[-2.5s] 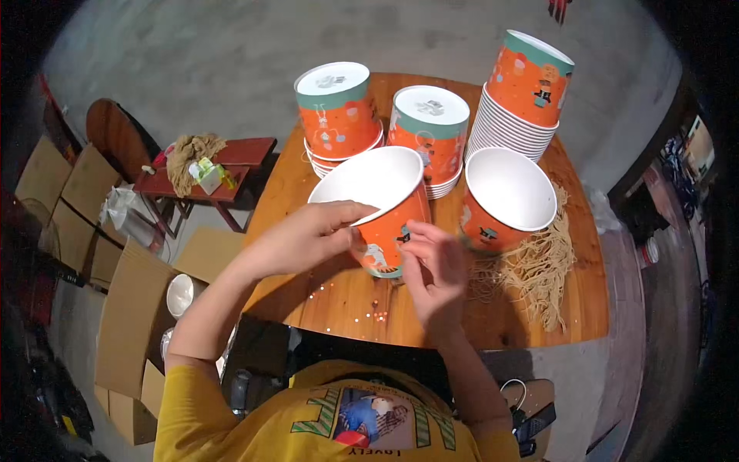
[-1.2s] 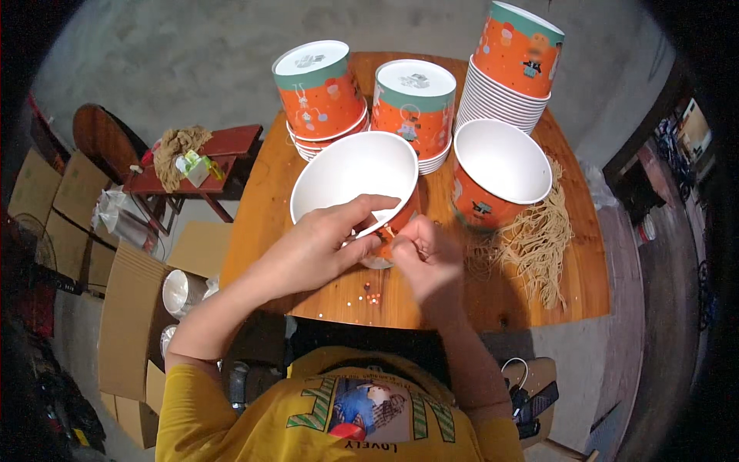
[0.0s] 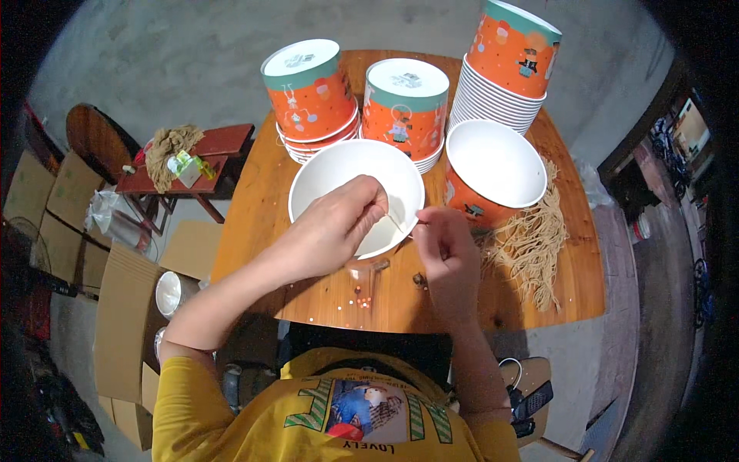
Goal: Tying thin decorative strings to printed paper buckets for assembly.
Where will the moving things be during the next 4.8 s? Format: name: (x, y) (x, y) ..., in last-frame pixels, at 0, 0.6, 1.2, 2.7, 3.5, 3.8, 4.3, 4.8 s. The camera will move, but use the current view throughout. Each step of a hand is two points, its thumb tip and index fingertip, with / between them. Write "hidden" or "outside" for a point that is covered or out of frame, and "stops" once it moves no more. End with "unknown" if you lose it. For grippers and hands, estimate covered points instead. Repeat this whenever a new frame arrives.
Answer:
thin beige string: (398, 225) (408, 219) (425, 217) (407, 232) (416, 249) (416, 241) (427, 239) (426, 243)
left hand: (382, 211)/(376, 209) (403, 227)/(408, 211) (422, 232)/(418, 240) (409, 238)/(417, 220) (406, 238)/(403, 233) (406, 236)/(407, 225) (413, 234)/(414, 208) (416, 248)/(424, 211)
right hand: (421, 226)/(426, 224) (409, 219)/(412, 219) (432, 198)/(427, 190) (424, 237)/(433, 237) (407, 253)/(420, 250) (414, 250)/(422, 249) (428, 244)/(435, 235) (425, 241)/(432, 240)

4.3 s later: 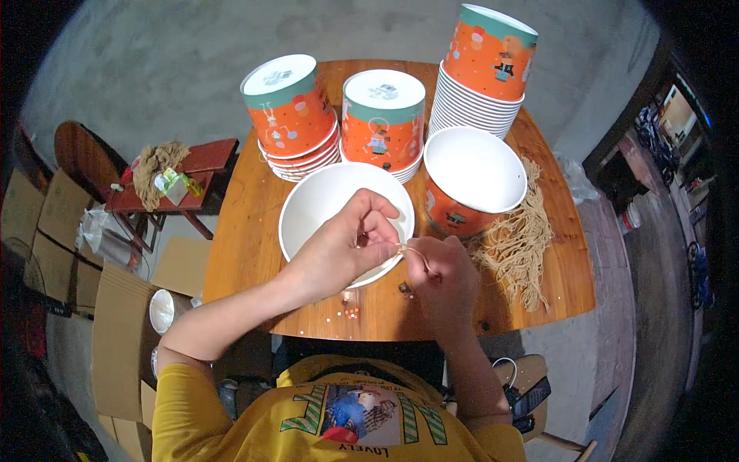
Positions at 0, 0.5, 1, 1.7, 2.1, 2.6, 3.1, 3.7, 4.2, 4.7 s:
orange printed paper bucket: (346, 221) (348, 221) (347, 220) (349, 222) (358, 220) (384, 245) (376, 238) (376, 235) (374, 225) (339, 212)
thin beige string: (409, 249) (408, 254) (405, 250) (415, 255) (410, 266) (371, 270) (366, 249) (368, 254) (366, 225) (381, 211)
left hand: (394, 246)/(394, 220) (397, 259)/(404, 223) (387, 248)/(386, 242) (396, 256)/(389, 253) (398, 257)/(387, 245) (335, 289)/(337, 279) (354, 262)/(345, 264) (347, 301)/(349, 290) (322, 271)/(332, 261) (335, 233)/(342, 198)
right hand: (410, 255)/(416, 246) (407, 252)/(413, 250) (415, 255)/(421, 256) (414, 258)/(419, 250) (422, 278)/(430, 274) (390, 251)/(396, 247) (375, 249)/(381, 244) (385, 237)/(395, 229) (392, 219)/(406, 217) (425, 220)/(412, 215)

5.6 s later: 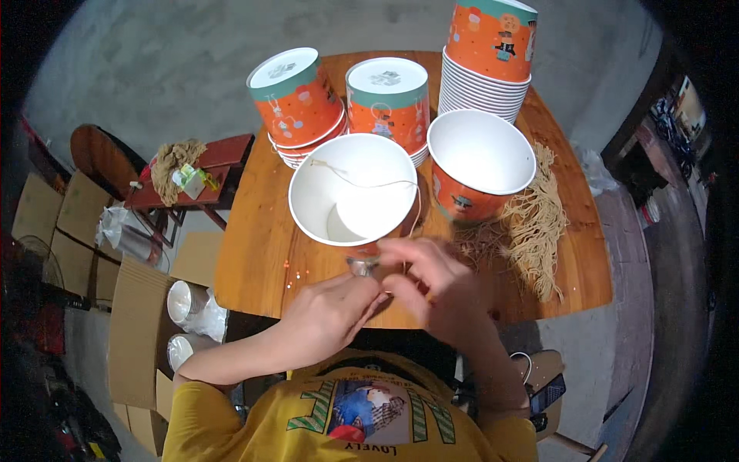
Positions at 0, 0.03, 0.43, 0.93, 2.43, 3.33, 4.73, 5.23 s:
thin beige string: (402, 184) (403, 183) (413, 185) (400, 157) (403, 167) (411, 174) (413, 174) (406, 178)
left hand: (377, 301)/(376, 293) (379, 300)/(378, 291) (358, 244)/(363, 223) (338, 227)/(341, 212) (345, 229)/(356, 214) (352, 235)/(363, 220) (367, 241)/(386, 218) (391, 224)/(384, 229)
right hand: (395, 278)/(389, 249) (394, 280)/(388, 252) (415, 261)/(417, 261) (387, 245)/(390, 241) (373, 255)/(378, 245) (386, 251)/(388, 243) (387, 236)/(397, 240) (394, 240)/(404, 243)

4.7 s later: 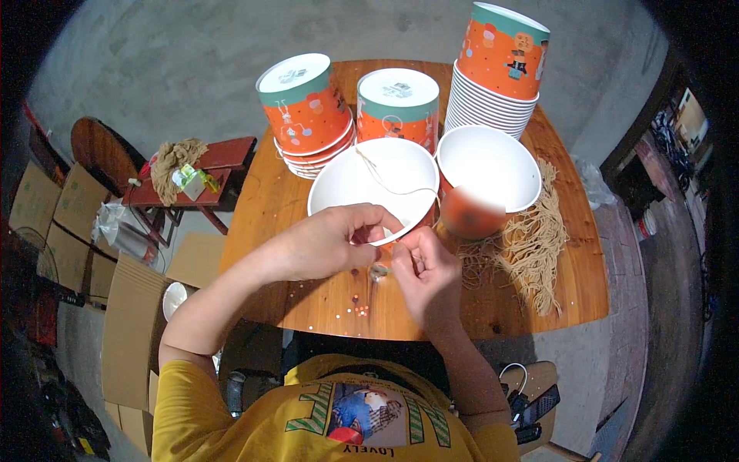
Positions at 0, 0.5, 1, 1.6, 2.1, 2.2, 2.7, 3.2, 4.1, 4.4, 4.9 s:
orange printed paper bucket: (374, 201) (368, 206) (370, 206) (368, 208) (372, 209) (374, 209) (382, 213) stops
thin beige string: (423, 189) (416, 193) (424, 202) (414, 202) (413, 213) (419, 216) (423, 225) (427, 214) (423, 241) (421, 245) (427, 248)
left hand: (376, 255)/(395, 232) (400, 239)/(391, 243) (401, 212)/(400, 209) (408, 247)/(413, 239) (408, 226)/(411, 224) (412, 228)/(413, 229) (425, 246)/(421, 249) (429, 243)/(425, 251) (412, 245)/(419, 236) (408, 248)/(417, 236) (416, 246)/(425, 233)
right hand: (395, 250)/(404, 254) (401, 253)/(411, 258) (409, 239)/(413, 238) (413, 234)/(413, 236) (435, 248)/(439, 239) (446, 259)/(450, 247) (433, 235)/(437, 225) (446, 246)/(451, 239) (426, 271)/(415, 254) (430, 266)/(421, 253) (426, 254)/(434, 254)

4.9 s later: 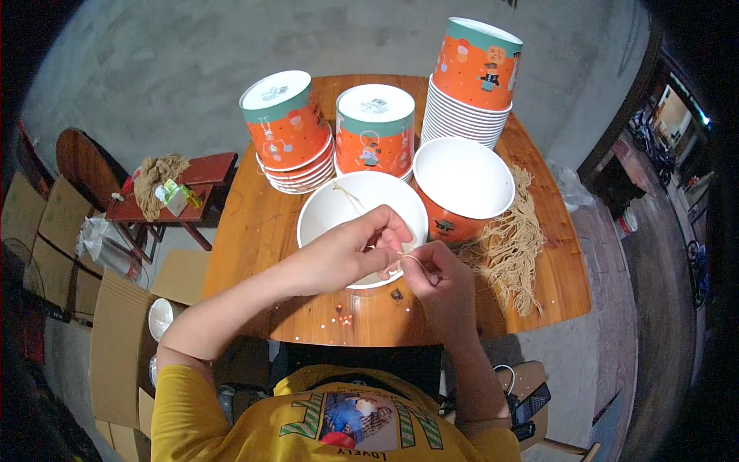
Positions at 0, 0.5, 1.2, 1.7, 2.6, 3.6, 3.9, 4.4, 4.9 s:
thin beige string: (405, 256) (403, 258) (403, 262) (408, 254) (407, 267) (400, 264) (401, 265) (409, 246) (373, 213)
left hand: (394, 255)/(403, 242) (396, 262)/(400, 256) (392, 261)/(391, 255) (402, 259)/(404, 239) (403, 262)/(401, 239) (383, 264)/(386, 260) (378, 264)/(385, 263) (382, 262)/(381, 264) (373, 261)/(380, 259)
right hand: (404, 262)/(412, 262) (401, 266)/(410, 264) (401, 273)/(409, 272) (411, 265)/(420, 260) (421, 260)/(416, 268) (415, 265)/(416, 262) (415, 267)/(417, 263) (420, 272)/(422, 275) (405, 279)/(408, 265)

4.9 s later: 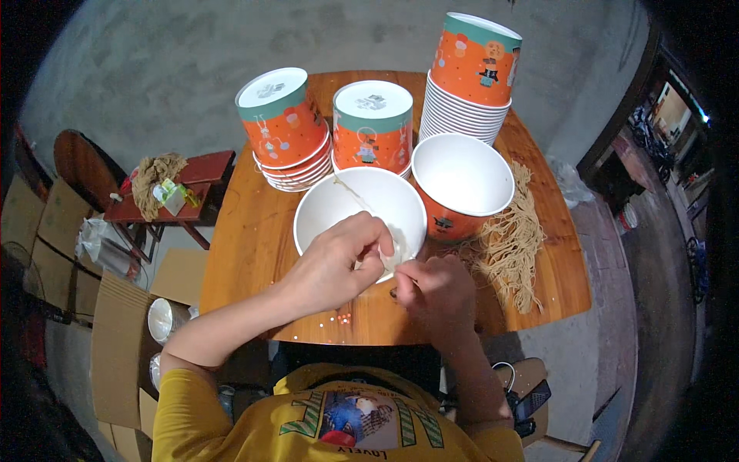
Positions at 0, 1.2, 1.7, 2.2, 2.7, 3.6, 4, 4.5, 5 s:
orange printed paper bucket: (359, 225) (380, 247) (380, 241) (375, 245) (320, 267) (278, 103) stops
thin beige string: (372, 210) (392, 220) (370, 249) (367, 246) (354, 232) hidden hidden hidden hidden
orange printed paper bucket: (461, 187) (461, 187) (461, 187) (461, 187) (461, 187) (461, 187) (461, 187) (461, 187) (420, 195)
left hand: (372, 260)/(379, 258) (350, 267)/(339, 268) (339, 286)/(331, 280) (337, 309)/(336, 300) (270, 216)/(281, 207) (459, 444)/(506, 432) (503, 419)/(526, 404) (493, 305)/(506, 287) (372, 222)/(385, 213)
right hand: (405, 277)/(407, 263) (367, 255)/(372, 252) (385, 234)/(391, 237) (382, 238)/(388, 240) (382, 250)/(384, 250) (343, 174)/(337, 171) (397, 242)/(393, 236) (483, 253)/(474, 253) (479, 274)/(479, 268)

